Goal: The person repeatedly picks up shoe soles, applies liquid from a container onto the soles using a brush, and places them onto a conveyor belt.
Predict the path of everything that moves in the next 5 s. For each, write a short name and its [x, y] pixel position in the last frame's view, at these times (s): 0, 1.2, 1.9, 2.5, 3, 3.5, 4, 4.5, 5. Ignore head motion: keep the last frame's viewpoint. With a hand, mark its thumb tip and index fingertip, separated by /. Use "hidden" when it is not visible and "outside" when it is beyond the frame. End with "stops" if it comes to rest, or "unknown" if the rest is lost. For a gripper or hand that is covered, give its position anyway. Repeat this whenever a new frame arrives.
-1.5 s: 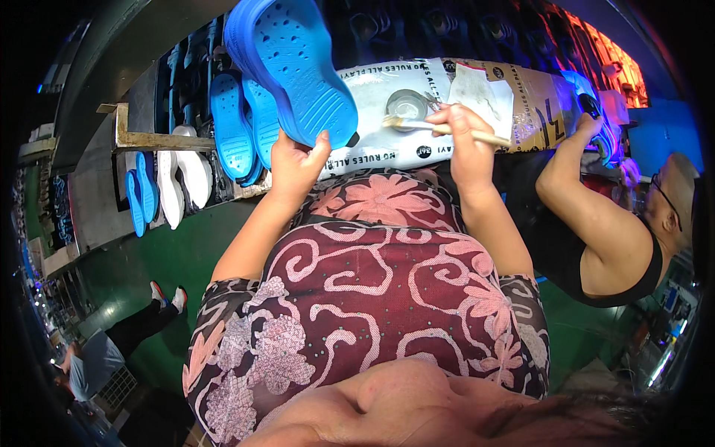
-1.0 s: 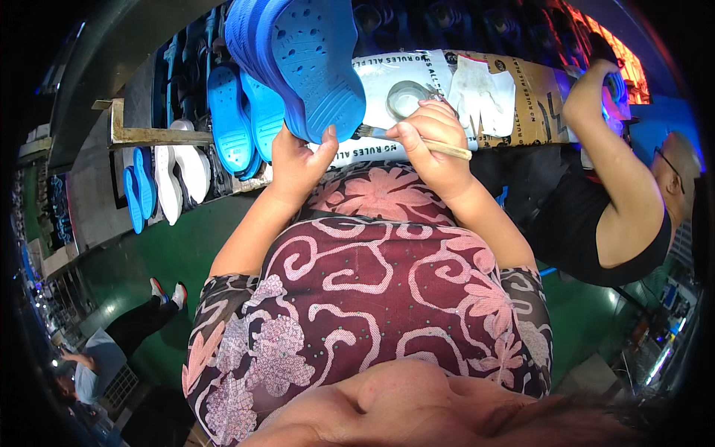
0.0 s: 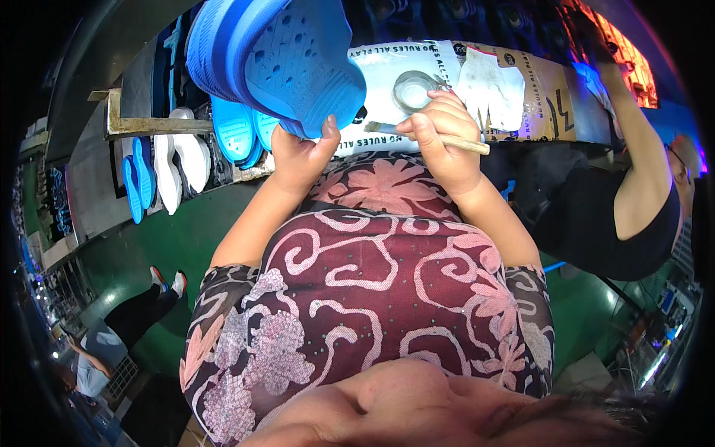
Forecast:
wooden-handled brush: [427, 136] [470, 136] [468, 137] [447, 130] [453, 127] [437, 137] [433, 136] [424, 140] [424, 141]
blue shoe sole: [288, 65] [341, 2] hidden hidden hidden hidden hidden hidden hidden
blue shoe sole: [268, 125] [268, 125] [268, 125] [268, 125] [267, 106] [323, 43] [332, 55] [312, 59] [294, 86]
left hand: [332, 120]/[325, 106] [331, 107]/[344, 53] [387, 49]/[392, 36] [251, 121]/[239, 114] [275, 138]/[282, 129] [346, 114]/[329, 85] [347, 120]/[327, 83] [347, 122]/[331, 95] [347, 116]/[343, 89]
right hand: [410, 119]/[408, 130] [470, 115]/[455, 127] [477, 121]/[459, 130] [453, 108]/[435, 123] [455, 107]/[438, 121] [427, 116]/[419, 131] [421, 114]/[419, 129] [410, 123]/[407, 131] [411, 124]/[408, 136]

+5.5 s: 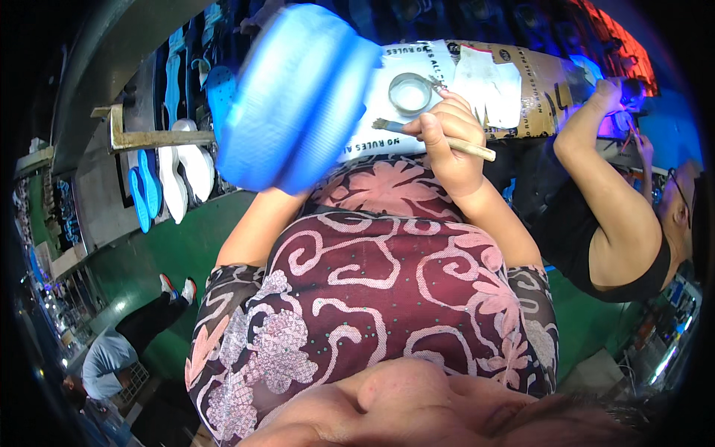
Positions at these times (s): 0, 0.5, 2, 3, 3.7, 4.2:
wooden-handled brush: [433, 137] [485, 149] [428, 102] [410, 130] [416, 125] [408, 128]
blue shoe sole: [299, 98] [568, 38] hidden hidden hidden hidden
blue shoe sole: [221, 101] [221, 101] [221, 127] [283, 57] [293, 67] [303, 77]
left hand: [334, 119]/[332, 94] [485, 76]/[484, 40] [211, 156]/[204, 157] [318, 123]/[305, 100] [320, 128]/[307, 109] [325, 129]/[309, 99]
right hand: [422, 116]/[418, 133] [469, 124]/[454, 134] [414, 95]/[420, 100] [397, 109]/[390, 123] [393, 109]/[398, 120] [388, 112]/[392, 125]

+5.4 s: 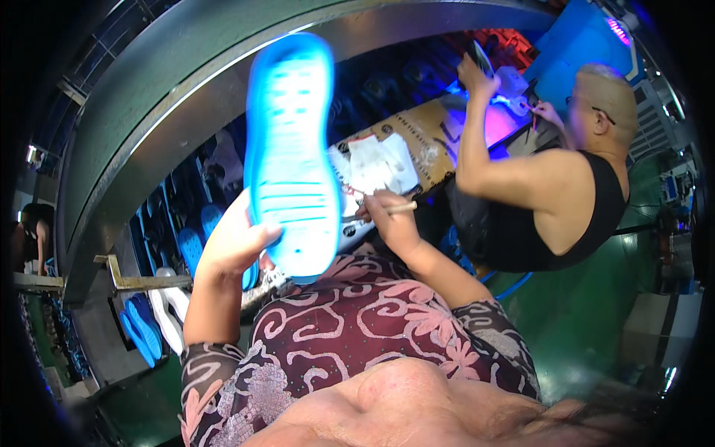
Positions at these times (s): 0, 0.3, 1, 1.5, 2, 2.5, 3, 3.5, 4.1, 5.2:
wooden-handled brush: [385, 211] [378, 211] [339, 214] [363, 208] [333, 214] [329, 225] [323, 229] [321, 236] [357, 209] [358, 215]
blue shoe sole: [293, 159] outside hidden hidden hidden hidden hidden hidden hidden hidden
blue shoe sole: [212, 226] [212, 226] [212, 226] [196, 259] [205, 218] [215, 211] [215, 217] [216, 231] [177, 198] hidden
blue shoe sole: [191, 250] [191, 250] [191, 250] [191, 250] [191, 250] [191, 250] [191, 250] [191, 250] [191, 250] [195, 269]
left hand: [280, 213]/[288, 176] outside [218, 269]/[205, 257] [229, 275]/[234, 271] [263, 244]/[243, 224] [267, 242]/[248, 225] [268, 245]/[247, 225] [272, 247]/[264, 233] [239, 237]/[217, 209] [203, 282]/[184, 276]
right hand: [366, 203]/[363, 212] [373, 197]/[366, 211] [332, 202]/[328, 216] [357, 192]/[352, 209] [322, 199]/[321, 215] [310, 218]/[319, 226] [306, 224]/[312, 230] [305, 229]/[313, 236] [345, 192]/[340, 210] [359, 195]/[351, 213]

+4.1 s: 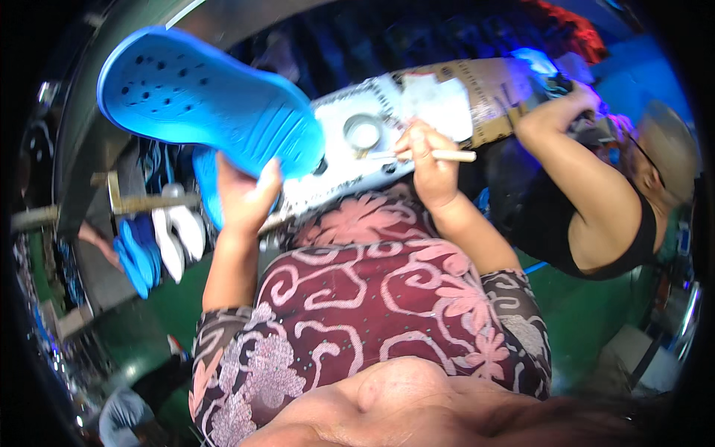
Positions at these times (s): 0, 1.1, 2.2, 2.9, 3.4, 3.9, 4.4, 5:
wooden-handled brush: [418, 155] [408, 160] [372, 171] [377, 170] [368, 173] [366, 170] [410, 165] [420, 167]
blue shoe sole: [208, 184] [211, 191] [257, 123] [262, 130] [255, 133] [258, 150] [225, 95] hidden
left hand: [274, 162]/[251, 127] [217, 207]/[197, 198] [297, 176]/[280, 157] [298, 181]/[283, 163] [300, 182]/[292, 170] [298, 179]/[292, 164] [272, 171]/[255, 125] outside
right hand: [409, 133]/[397, 151] [414, 139]/[400, 156] [359, 156]/[360, 170] [357, 159]/[361, 170] [354, 164]/[356, 174] [350, 159]/[354, 169] [400, 148]/[391, 164] [415, 148]/[402, 159]

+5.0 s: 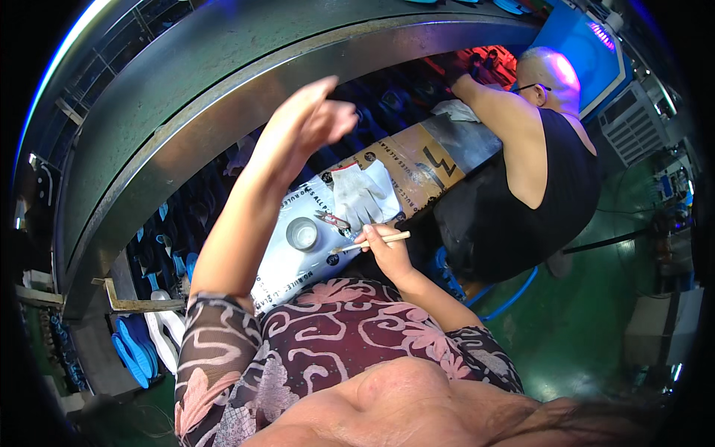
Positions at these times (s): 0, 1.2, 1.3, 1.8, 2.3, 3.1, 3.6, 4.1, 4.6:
wooden-handled brush: [372, 241] [321, 225] [323, 224] [336, 221] [303, 258] [302, 261] [307, 262] [327, 262] [346, 238]
blue shoe sole: hidden [241, 293] [238, 293] [212, 238] [229, 227] [239, 236] [258, 259] [286, 261] [233, 197]
left hand: [316, 93]/[328, 87] [241, 308]/[246, 304] [236, 307]/[242, 304] [247, 270]/[225, 255] [261, 270]/[241, 253] [263, 269]/[253, 251] [267, 263]/[260, 250] [262, 269]/[258, 259] [237, 247]/[234, 204]
right hand: [363, 227]/[356, 239] [311, 222]/[318, 224] [313, 221]/[320, 224] [336, 203]/[325, 218] [289, 252]/[297, 258] [288, 256]/[295, 262] [286, 259]/[298, 263] [287, 259]/[297, 259] [339, 224]/[339, 236]

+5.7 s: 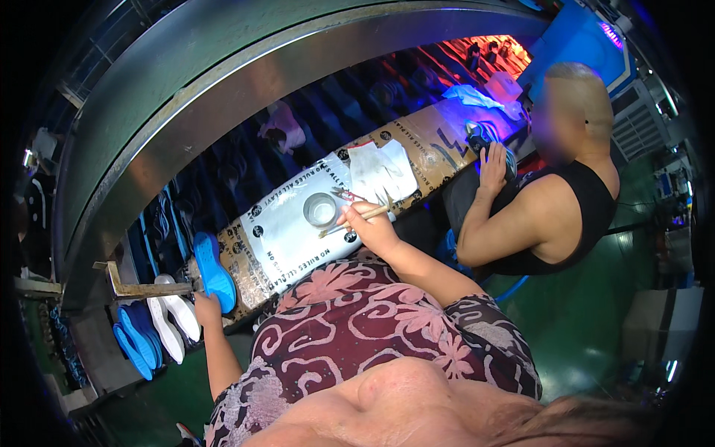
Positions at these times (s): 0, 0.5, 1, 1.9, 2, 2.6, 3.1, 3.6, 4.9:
wooden-handled brush: [355, 220] [366, 210] [331, 226] [328, 234] [325, 238] [332, 236] [350, 224] [381, 219] [364, 210]
blue shoe sole: [213, 272] [215, 248] [239, 203] [258, 205] [259, 206] [287, 207] [300, 207] [324, 122] hidden
white shoe sole: [181, 310] [181, 310] [181, 310] [181, 310] [181, 310] [181, 310] [181, 310] [181, 310] [181, 291]
left hand: [210, 295]/[200, 294] [233, 267]/[235, 264] [277, 245]/[272, 237] [283, 248]/[276, 238] [283, 247]/[276, 237] [288, 243]/[277, 233] [285, 240]/[276, 225] [299, 179]/[318, 147] [199, 300]/[196, 302]
right hand: [345, 210]/[341, 222] [357, 197]/[353, 212] [315, 216]/[320, 228] [308, 232]/[318, 234] [308, 236]/[318, 236] [309, 232]/[318, 238] [322, 219]/[331, 227] [365, 205]/[363, 220] [357, 194]/[354, 208]

